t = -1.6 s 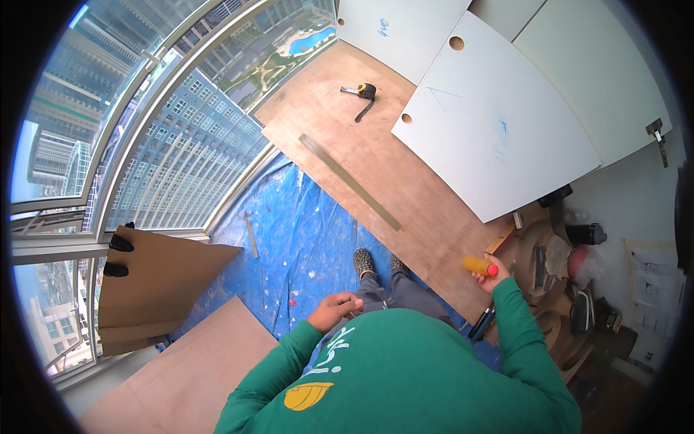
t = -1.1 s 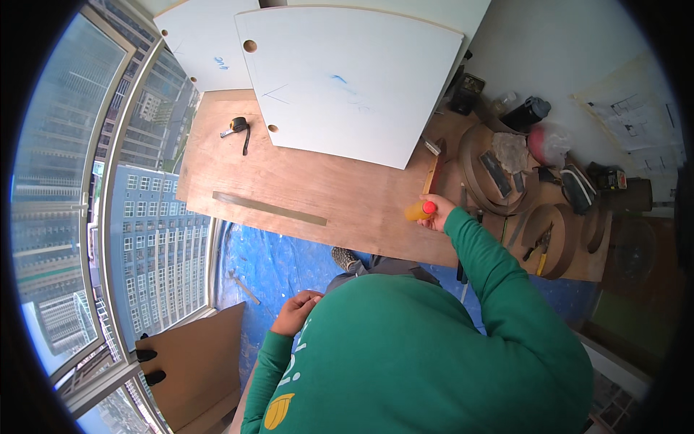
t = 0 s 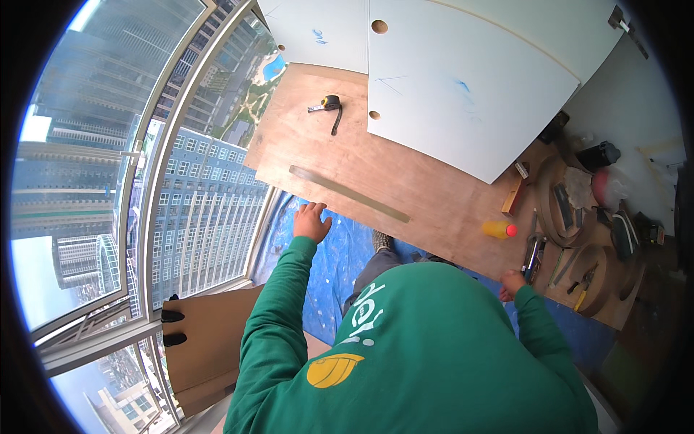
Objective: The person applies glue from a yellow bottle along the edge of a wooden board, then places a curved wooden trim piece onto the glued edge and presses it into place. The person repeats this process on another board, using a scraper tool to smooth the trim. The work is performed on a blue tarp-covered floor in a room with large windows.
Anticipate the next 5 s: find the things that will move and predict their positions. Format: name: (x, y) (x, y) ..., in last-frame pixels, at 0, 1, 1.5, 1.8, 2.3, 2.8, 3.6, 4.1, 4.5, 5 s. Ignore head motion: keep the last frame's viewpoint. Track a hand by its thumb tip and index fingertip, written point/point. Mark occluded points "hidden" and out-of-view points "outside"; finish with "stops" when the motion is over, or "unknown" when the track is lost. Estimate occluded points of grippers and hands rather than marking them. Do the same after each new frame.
short brown edge banding strip: (350, 193) (362, 199) (359, 188) (351, 185) (337, 162) (325, 175) (411, 199) (438, 217) (560, 235) (605, 268)
left hand: (330, 221)/(324, 208) (309, 181)/(314, 177) (309, 175)/(316, 170) (309, 176)/(315, 170) (301, 170)/(305, 160) (287, 190)/(289, 179) (368, 195)/(376, 181) (391, 222)/(409, 178) (387, 203)/(386, 192) (346, 252)/(342, 249)
right hand: (500, 278)/(500, 279) (458, 305)/(456, 314) (454, 283)/(456, 287) (451, 276)/(457, 277) (452, 265)/(460, 262) (457, 284)/(465, 286) (447, 229)/(464, 201) (466, 249)/(477, 232) (560, 291)/(571, 289) (595, 289)/(596, 292)

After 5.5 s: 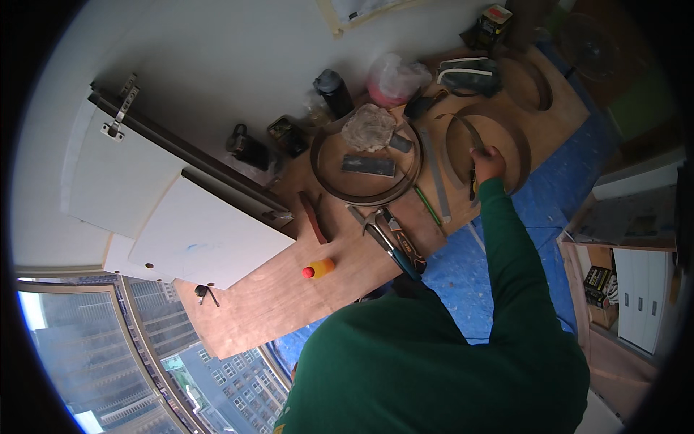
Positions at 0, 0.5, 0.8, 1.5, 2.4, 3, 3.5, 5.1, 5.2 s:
short brown edge banding strip: (475, 137) (438, 143) (428, 148) (433, 149) (443, 155) (445, 153) (455, 155) stops
left hand: (317, 353)/(316, 353) (319, 354)/(317, 354) (321, 355)/(319, 355) (323, 355)/(321, 355) (321, 352)/(318, 351) (321, 353)/(318, 351) (327, 361)/(325, 360) (250, 317)/(257, 322) (241, 312)/(248, 317)
right hand: (469, 149)/(478, 152) (438, 154)/(450, 151) (427, 168)/(442, 161) (426, 166)/(436, 163) (440, 178)/(449, 174) (439, 176)/(459, 171) (470, 181)/(474, 185) (374, 245)/(377, 244) (377, 250)/(379, 248)

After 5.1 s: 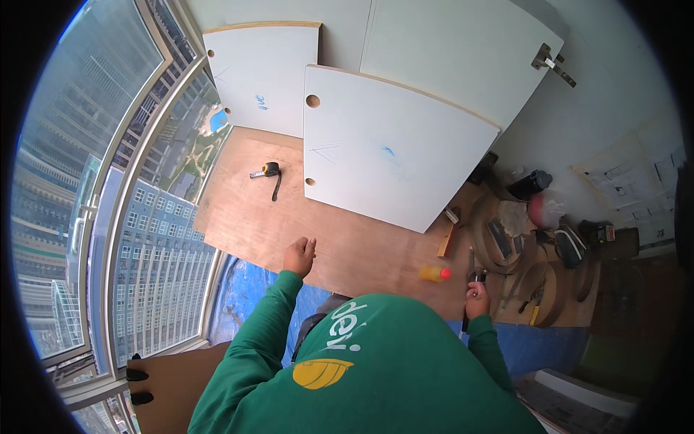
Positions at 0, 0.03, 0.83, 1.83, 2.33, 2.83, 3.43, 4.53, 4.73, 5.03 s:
white plywood cabinet door with two hinge holes: (390, 150) (390, 150) (387, 151) (375, 176) (370, 186) (377, 185) (372, 188) (364, 216) stops
left hand: (313, 243)/(312, 252) (314, 231)/(312, 242) (343, 76)/(341, 66) (264, 130)/(247, 106) (284, 134)/(275, 121) (279, 135)/(264, 114) (256, 128)/(272, 115) (205, 158)/(225, 158) stops
right hand: (470, 285)/(469, 285) (470, 290)/(470, 289) (424, 335)/(421, 334) (483, 194)/(484, 185) (504, 203)/(496, 198) (507, 205)/(498, 198) (510, 207)/(492, 197) (476, 223)/(460, 211) (478, 219)/(459, 214) (485, 228)/(458, 217)

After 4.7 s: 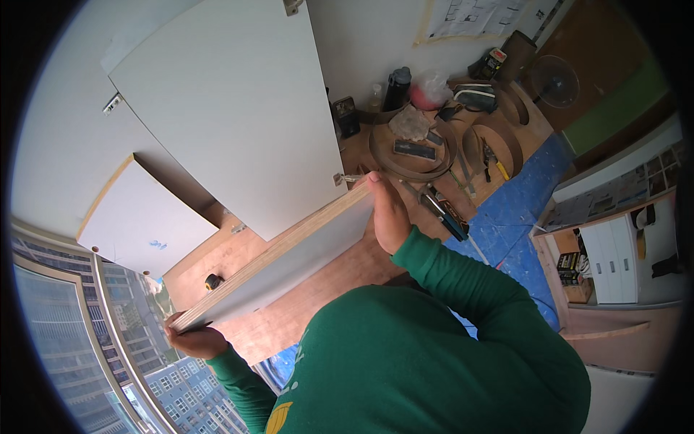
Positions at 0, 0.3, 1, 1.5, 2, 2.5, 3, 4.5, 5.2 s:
white plywood cabinet door with two hinge holes: (293, 259) (291, 260) (288, 269) (281, 279) (281, 274) (285, 261) (273, 265) (265, 288) (263, 291)
wooden sanding block with dark sandpaper: (414, 150) (414, 150) (412, 147) (404, 151) (404, 152) (418, 109) (185, 239) (164, 310) (169, 302)
left hand: (165, 330)/(176, 316) (166, 333)/(179, 316) (169, 344)/(161, 332) (171, 341)/(162, 344) (173, 337)/(167, 349) (176, 323)/(181, 318) (194, 293)/(183, 288) (208, 282)/(191, 278) (210, 282)/(191, 280)
right hand: (372, 176)/(358, 184) (383, 178)/(358, 187) (418, 149)/(421, 144) (410, 162)/(410, 141) (412, 164)/(412, 146) (417, 116)/(417, 105) (217, 256)/(170, 214) (179, 299)/(160, 318) (190, 303)/(163, 301)

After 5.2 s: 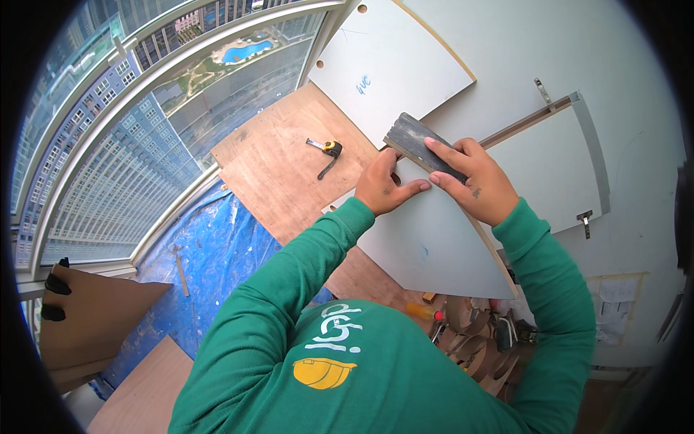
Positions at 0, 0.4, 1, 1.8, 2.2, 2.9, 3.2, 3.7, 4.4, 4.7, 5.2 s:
white plywood cabinet door with two hinge holes: (428, 241) (426, 237) (432, 238) (441, 249) (435, 246) (435, 247) (436, 249) (432, 243) (411, 242) (428, 243) (439, 246)
wooden sanding block with dark sandpaper: (429, 150) (448, 150) (495, 205) (552, 261) (539, 294) (542, 300) (531, 297) (523, 267) (502, 164) (520, 242) (497, 352)
left hand: (428, 187)/(406, 156) (426, 188)/(401, 158) (419, 189)/(404, 152) (400, 147)/(400, 145) (390, 140)/(389, 137) (385, 139)/(390, 143) (387, 141)/(390, 142) (404, 186)/(393, 157) (401, 188)/(389, 154) (400, 191)/(388, 162) (392, 150)/(393, 117)
right hand: (439, 180)/(431, 143) (449, 177)/(448, 141) (487, 233)/(490, 200) (509, 277)/(516, 245) (502, 307)/(512, 285) (513, 314)/(522, 292) (513, 313)/(515, 293) (493, 291)/(501, 264) (409, 174)/(408, 141) (477, 266)/(483, 236) (489, 352)/(496, 346)

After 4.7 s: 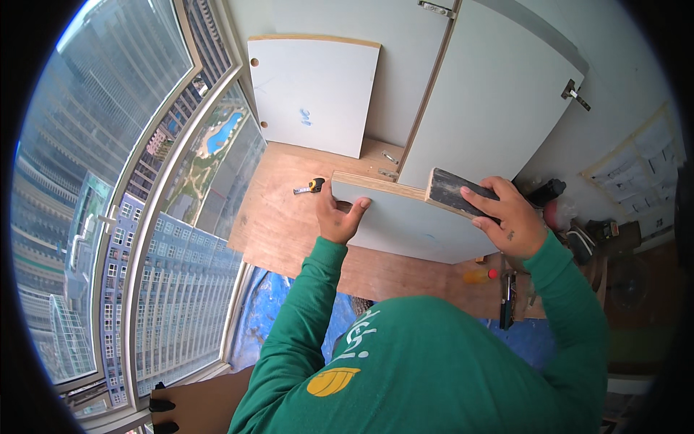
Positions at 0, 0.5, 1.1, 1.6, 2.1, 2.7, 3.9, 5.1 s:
yellow glue bottle with red cap: (479, 276) (479, 276) (479, 276) (479, 276) (479, 276) (479, 276) (495, 277) (584, 192)
white plywood cabinet door with two hinge holes: (423, 226) (436, 222) (450, 235) (472, 227) (494, 225) (483, 226) (423, 228) (413, 223)
wooden sanding block with dark sandpaper: (465, 195) (563, 284) (524, 304) (518, 294) (521, 289) (531, 296) stops
left hand: (368, 198)/(347, 179) (326, 176)/(314, 147) (386, 204)/(387, 175) (461, 222)/(470, 202) (512, 238)/(526, 223) (508, 249)/(524, 226) (332, 171)/(319, 164) (277, 166)/(296, 167)
right hand: (478, 222)/(463, 192) (562, 284)/(567, 272) (514, 309)/(520, 306) (507, 304)/(519, 298) (511, 299)/(522, 292) (476, 291)/(478, 282) (493, 285)/(489, 268) (585, 190)/(569, 175)

